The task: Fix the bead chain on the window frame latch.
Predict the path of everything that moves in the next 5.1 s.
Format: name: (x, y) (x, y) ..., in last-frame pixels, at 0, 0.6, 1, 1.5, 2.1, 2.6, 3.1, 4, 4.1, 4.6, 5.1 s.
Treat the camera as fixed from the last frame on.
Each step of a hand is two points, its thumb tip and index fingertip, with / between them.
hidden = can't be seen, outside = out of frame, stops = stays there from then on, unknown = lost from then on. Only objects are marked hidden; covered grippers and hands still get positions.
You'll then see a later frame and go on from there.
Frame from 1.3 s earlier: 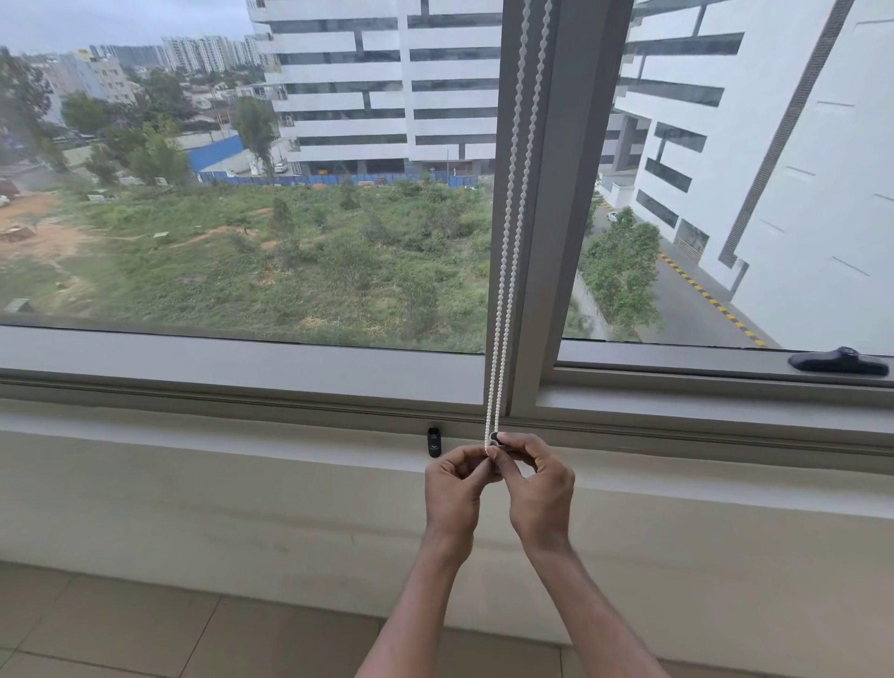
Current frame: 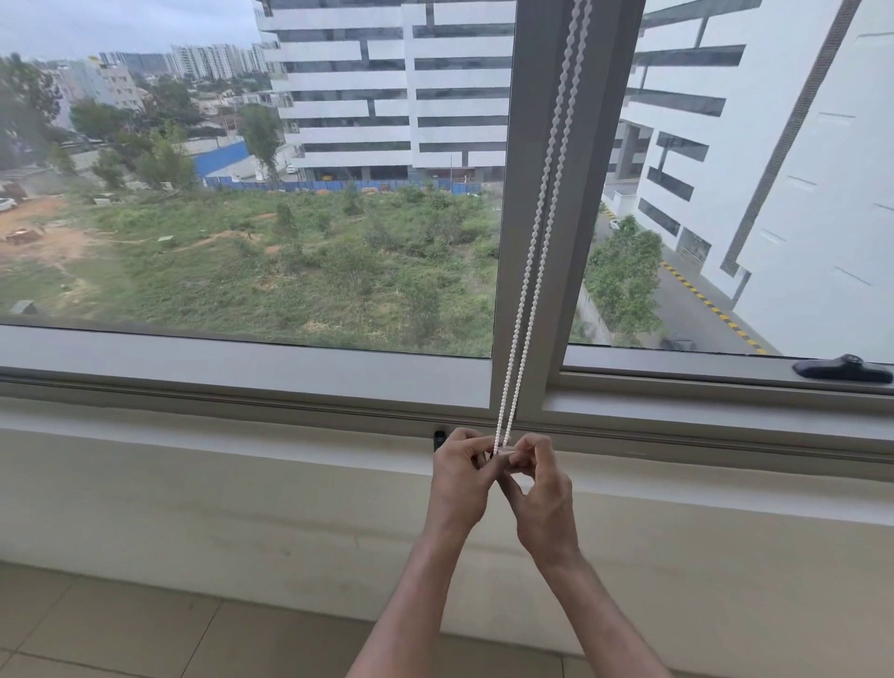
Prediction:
white bead chain loop: (538, 231) (452, 236) (409, 236) (417, 238) (460, 240) (473, 245) (474, 242) (497, 238) (496, 235) (524, 236) (537, 210)
small black chain holder: (440, 439) (440, 439) (439, 439) (440, 443) (499, 465) (511, 470) (505, 473) (498, 481) (500, 481) (500, 462) (507, 439)
left hand: (510, 454)/(511, 454) (441, 421)/(445, 433) (401, 404)/(394, 422) (414, 401)/(402, 421) (465, 424)/(463, 436) (475, 437)/(473, 447) (470, 438)/(469, 451) (486, 438)/(478, 460) (488, 438)/(478, 462) (504, 446)/(502, 443) (511, 438)/(509, 427)
right hand: (498, 472)/(517, 457) (457, 456)/(467, 444) (429, 445)/(440, 440) (440, 447)/(440, 438) (488, 471)/(496, 456) (508, 483)/(507, 457) (500, 483)/(500, 460) (486, 482)/(488, 478) (485, 478)/(488, 474) (494, 463)/(497, 459) (514, 441)/(503, 429)

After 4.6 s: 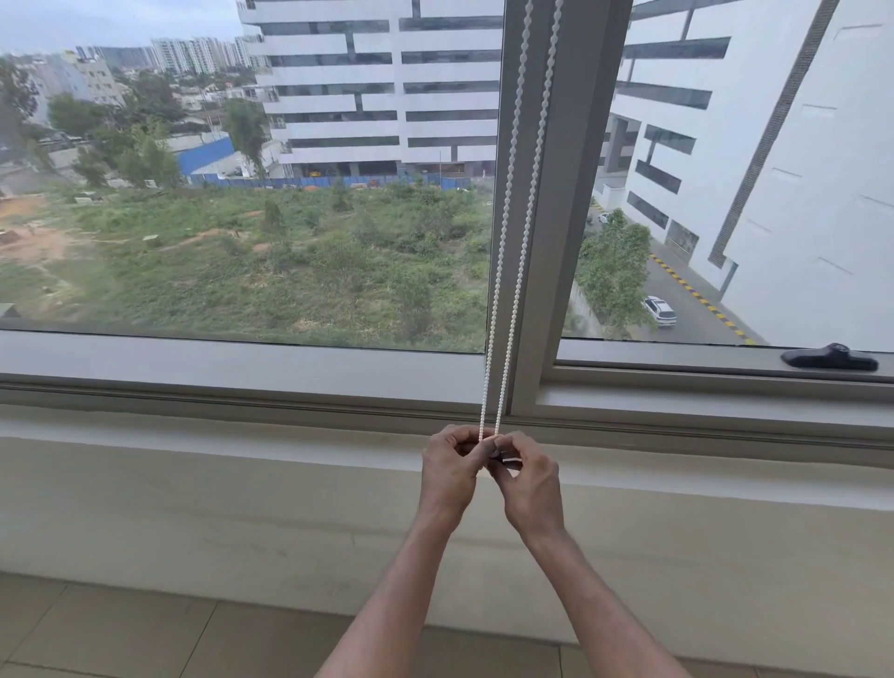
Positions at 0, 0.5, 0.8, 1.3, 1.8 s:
white bead chain loop: (515, 231) (528, 204) (540, 193) (542, 190) (538, 200)
small black chain holder: (496, 457) (502, 435) (509, 427) (512, 433) (524, 452)
left hand: (499, 441)/(497, 438) (506, 434)/(504, 422) (512, 436)/(508, 429) (511, 450)/(516, 438) (519, 464)/(509, 456)
right hand: (490, 458)/(493, 455) (509, 436)/(498, 424) (509, 443)/(503, 434) (512, 451)/(508, 444) (519, 468)/(525, 463)

